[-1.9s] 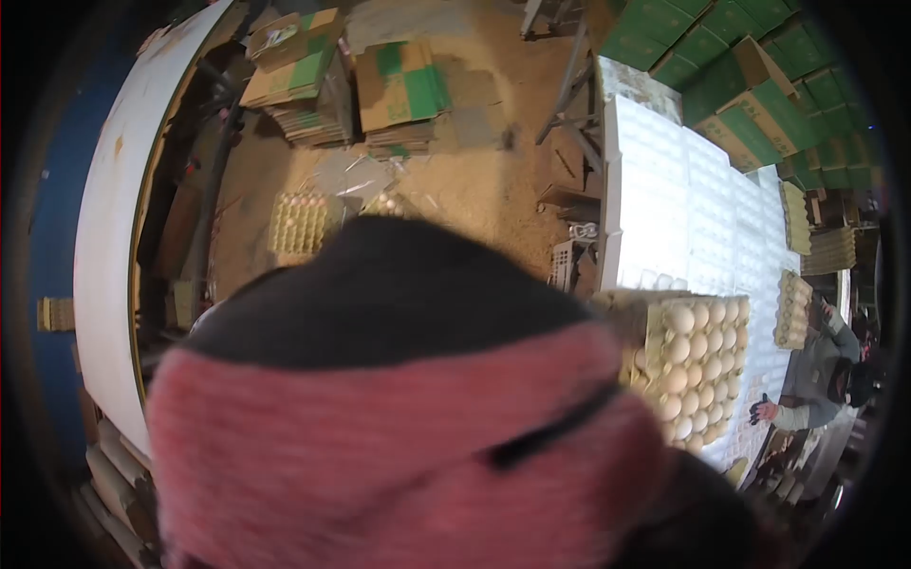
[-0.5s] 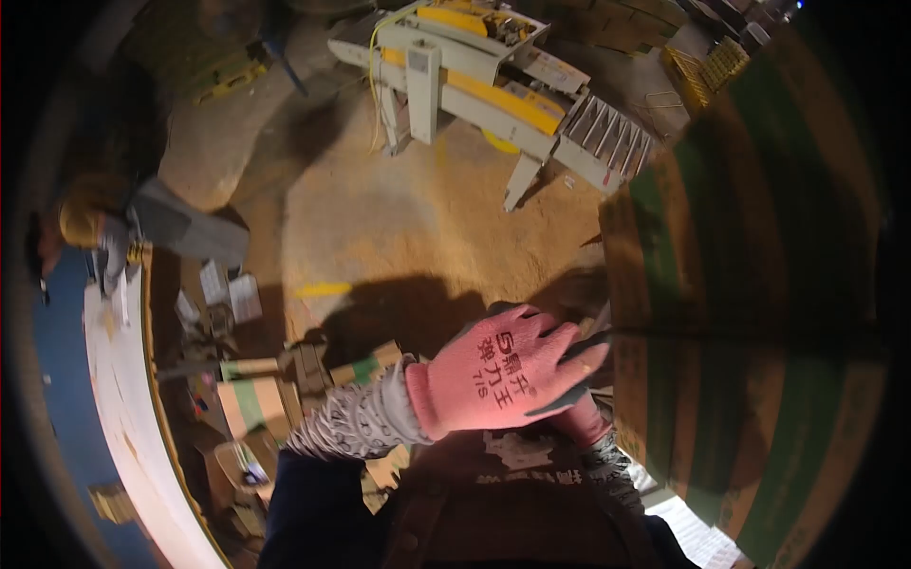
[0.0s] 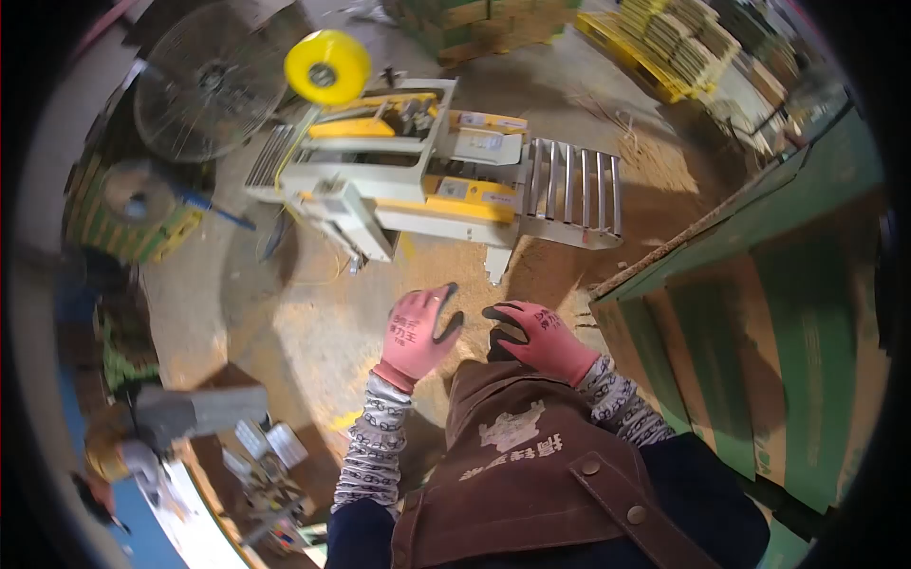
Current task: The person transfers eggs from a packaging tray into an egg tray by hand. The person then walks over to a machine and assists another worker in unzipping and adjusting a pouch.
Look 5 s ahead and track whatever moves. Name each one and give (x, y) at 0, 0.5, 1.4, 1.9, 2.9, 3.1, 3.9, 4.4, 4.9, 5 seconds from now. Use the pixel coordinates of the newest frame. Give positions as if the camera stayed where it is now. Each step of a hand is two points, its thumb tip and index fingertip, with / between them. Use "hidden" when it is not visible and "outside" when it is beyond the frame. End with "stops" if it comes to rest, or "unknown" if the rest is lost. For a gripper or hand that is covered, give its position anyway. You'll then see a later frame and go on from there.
yellow and grey carton sealing machine: (413, 164) (413, 164) (400, 176) (398, 172) (405, 164) (416, 154) (454, 122) (449, 118) (446, 107) (445, 101)
left hand: (457, 323)/(450, 285) (426, 179)/(405, 152) (298, 159)/(289, 156) (298, 148)/(296, 154) (308, 156)/(311, 163) (318, 148)/(321, 154) (376, 97)/(373, 104) (378, 105)/(375, 115) (387, 100)/(380, 111) (386, 87)/(376, 98)
right hand: (500, 340)/(494, 308) (540, 220)/(550, 210) (445, 149)/(445, 158) (439, 142)/(436, 149) (461, 115)/(459, 119) (473, 107)/(472, 109) (515, 77)/(512, 78) (515, 80)/(513, 83) (513, 62)/(516, 67) (504, 52)/(505, 59)

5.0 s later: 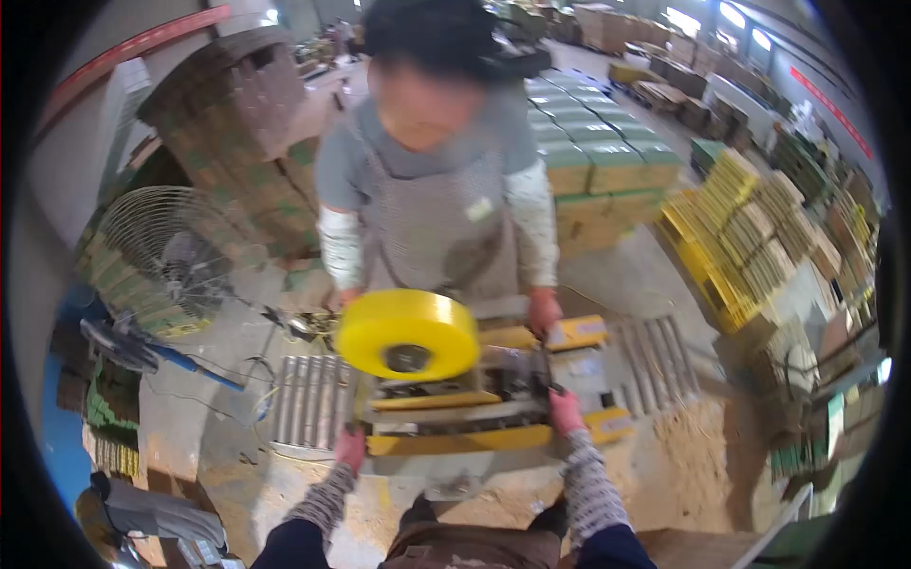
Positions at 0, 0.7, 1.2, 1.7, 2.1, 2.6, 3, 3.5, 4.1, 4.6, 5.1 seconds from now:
yellow and grey carton sealing machine: (458, 391) (518, 391) (567, 380) (558, 400) (603, 440) (560, 411) (555, 397) (549, 399) (542, 396) (559, 365) (609, 367)
left hand: (361, 425)/(350, 423) (556, 438)/(515, 428) (565, 428)/(525, 430) (585, 437)/(553, 448) (691, 456)/(672, 470) (632, 405)/(617, 410) (614, 412)/(606, 418) (615, 412)/(610, 427) (612, 408)/(611, 432) (610, 409)/(605, 431) (648, 414)/(642, 425)
right hand: (550, 389)/(548, 392) (680, 373)/(683, 368) (676, 359)/(673, 344) (704, 440)/(699, 432) (683, 359)/(673, 350) (530, 270)/(515, 251) (505, 278)/(495, 270) (503, 282)/(486, 268) (491, 289)/(486, 284) (522, 265)/(523, 262) (599, 267)/(593, 263)

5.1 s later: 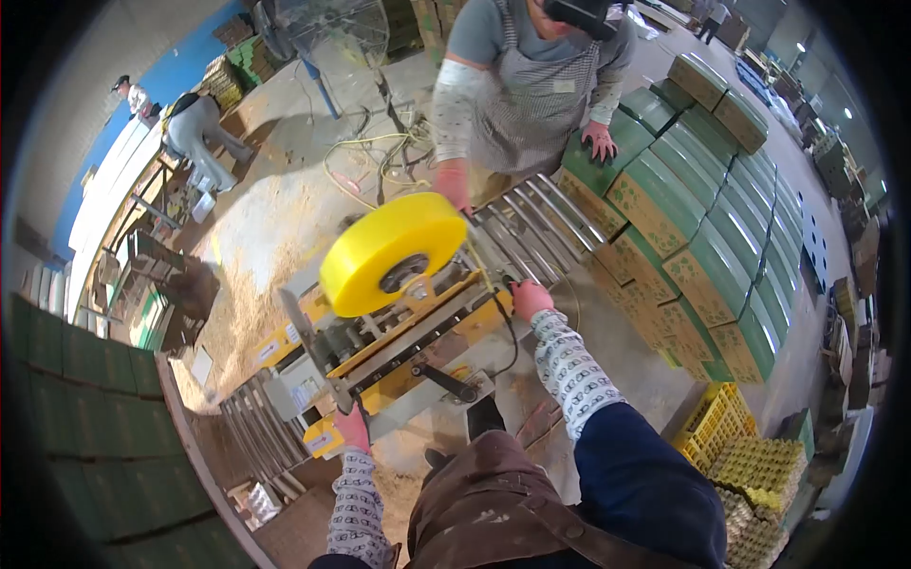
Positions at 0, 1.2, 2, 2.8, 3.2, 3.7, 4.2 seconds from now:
yellow and grey carton sealing machine: (384, 334) (381, 369) (387, 367) (377, 390) (374, 385) (371, 358) (352, 365)
black crank handle: (447, 381) (447, 381) (447, 381) (478, 403) (473, 399) (439, 399) (394, 389)
left hand: (357, 398)/(352, 398) (375, 435)/(372, 440) (371, 435)/(365, 435) (262, 479)/(254, 488) (262, 465)/(245, 464) (259, 443)/(235, 433) (272, 437)/(262, 421)
right hand: (509, 293)/(518, 288) (516, 301)/(527, 302) (535, 298)/(543, 293) (487, 408)/(506, 395) (483, 410)/(505, 399) (445, 409)/(475, 400) (400, 388)/(410, 376)

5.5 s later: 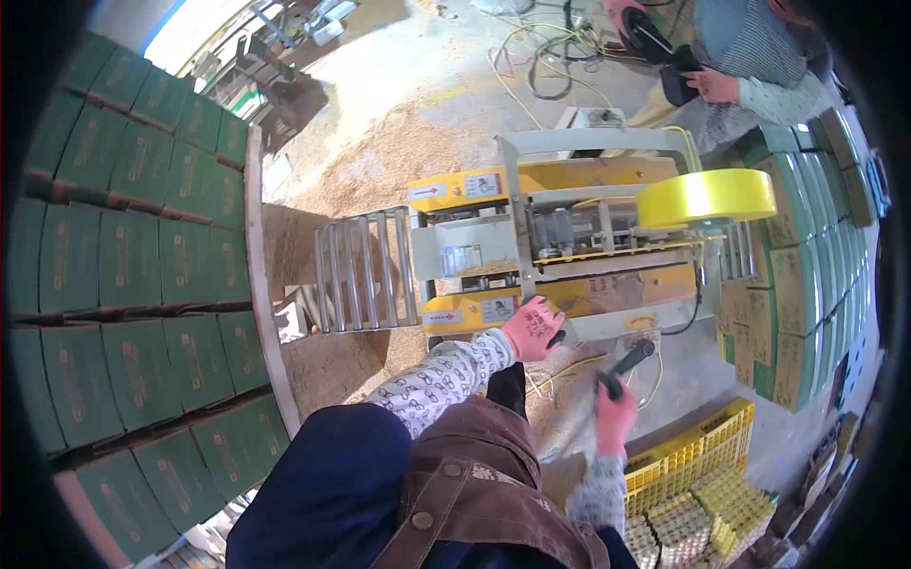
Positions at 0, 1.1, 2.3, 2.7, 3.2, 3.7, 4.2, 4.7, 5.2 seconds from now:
black crank handle: (628, 363) (632, 371) (664, 368) (634, 352) (626, 367) stops
black device with cable: (645, 38) (645, 38) (645, 38) (645, 38) (645, 38) (454, 226) (466, 168) (446, 175) (428, 181)
left hand: (556, 342)/(558, 315) (555, 343)/(558, 318) (559, 343)/(560, 316) (556, 346)/(560, 319) (372, 275)/(375, 259) (352, 162)/(360, 145) (375, 155)/(366, 140) (366, 192)/(368, 178) (369, 185)/(375, 169)
right hand: (602, 383)/(608, 376) (615, 392)/(625, 382) (694, 371)/(698, 370) (599, 350)/(614, 342) (495, 323)/(521, 308) (384, 222)/(410, 155) (379, 139)/(396, 106) (374, 159)/(383, 135) (402, 134)/(411, 117)

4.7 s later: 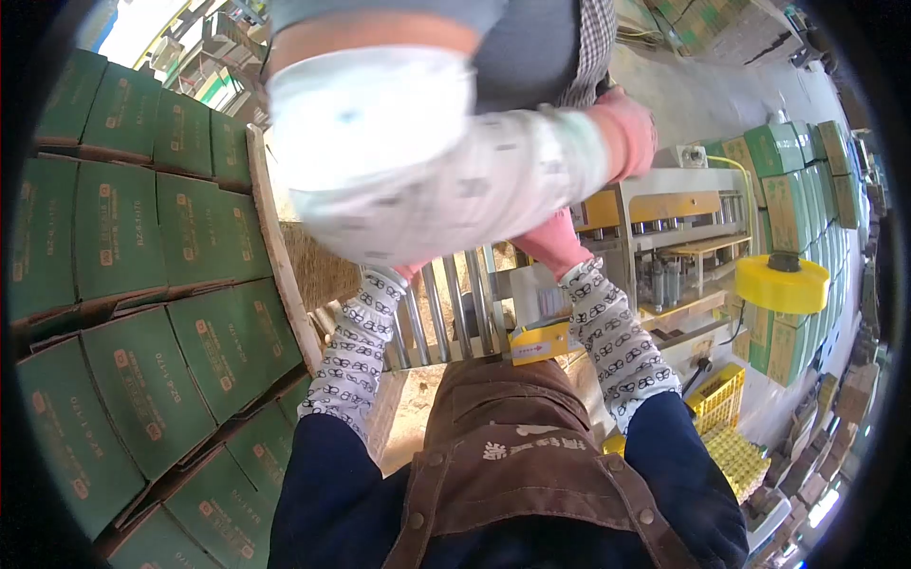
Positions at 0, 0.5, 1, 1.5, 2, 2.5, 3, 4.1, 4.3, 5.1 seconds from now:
black zippered pouch: hidden hidden hidden (512, 209) (528, 192) (537, 165) (561, 165) (541, 178) (530, 174) (551, 188)
black device with cable: (491, 179) (470, 199) hidden hidden hidden hidden hidden hidden hidden hidden
left hand: (453, 229)/(450, 210) (477, 232)/(485, 213) (478, 232)/(475, 227) (479, 232)/(486, 209) (493, 214)/(506, 183) (500, 215)/(508, 199) (540, 169)/(553, 148) (563, 160)/(556, 115) (539, 155)/(541, 120) (561, 167)/(565, 134)
right hand: (499, 207)/(508, 176) (540, 182)/(541, 155) (526, 194)/(518, 161) (523, 215)/(537, 178) (542, 207)/(541, 178) (576, 205)/(582, 186) (563, 184)/(581, 175) (570, 217)/(560, 215) (574, 211)/(561, 213) (508, 210)/(517, 208)

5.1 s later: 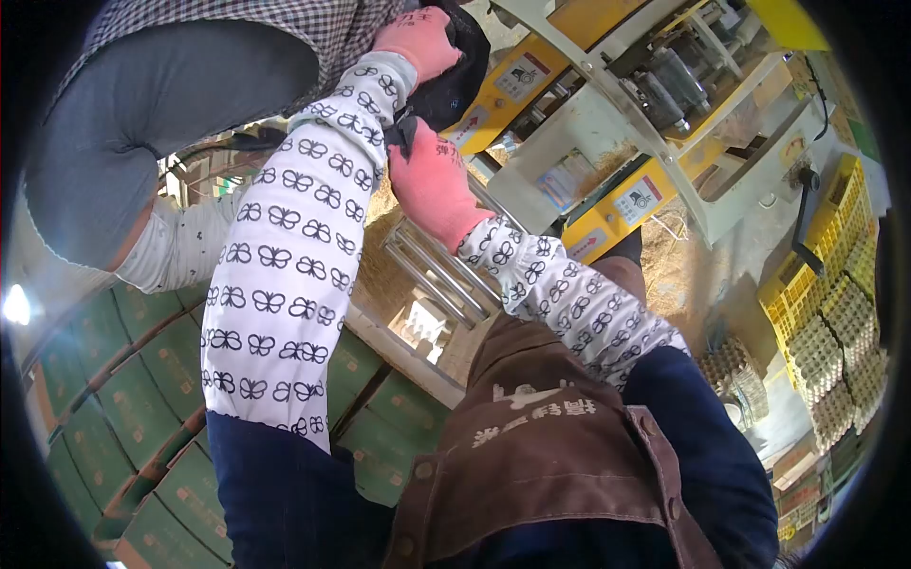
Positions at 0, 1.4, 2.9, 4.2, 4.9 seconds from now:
black zippered pouch: (444, 78) (408, 93) (369, 139) (392, 127) (367, 133)
black device with cable: hidden (363, 145) (328, 186) (328, 186) hidden
left hand: (450, 46)/(428, 15) (412, 168)/(405, 140) (436, 157)/(387, 137) (370, 155)/(358, 151) (353, 176)/(331, 171)
right hand: (390, 148)/(408, 134) (433, 141)/(420, 150) (389, 195)/(383, 175) (456, 101)/(414, 73) (452, 125)/(416, 82)

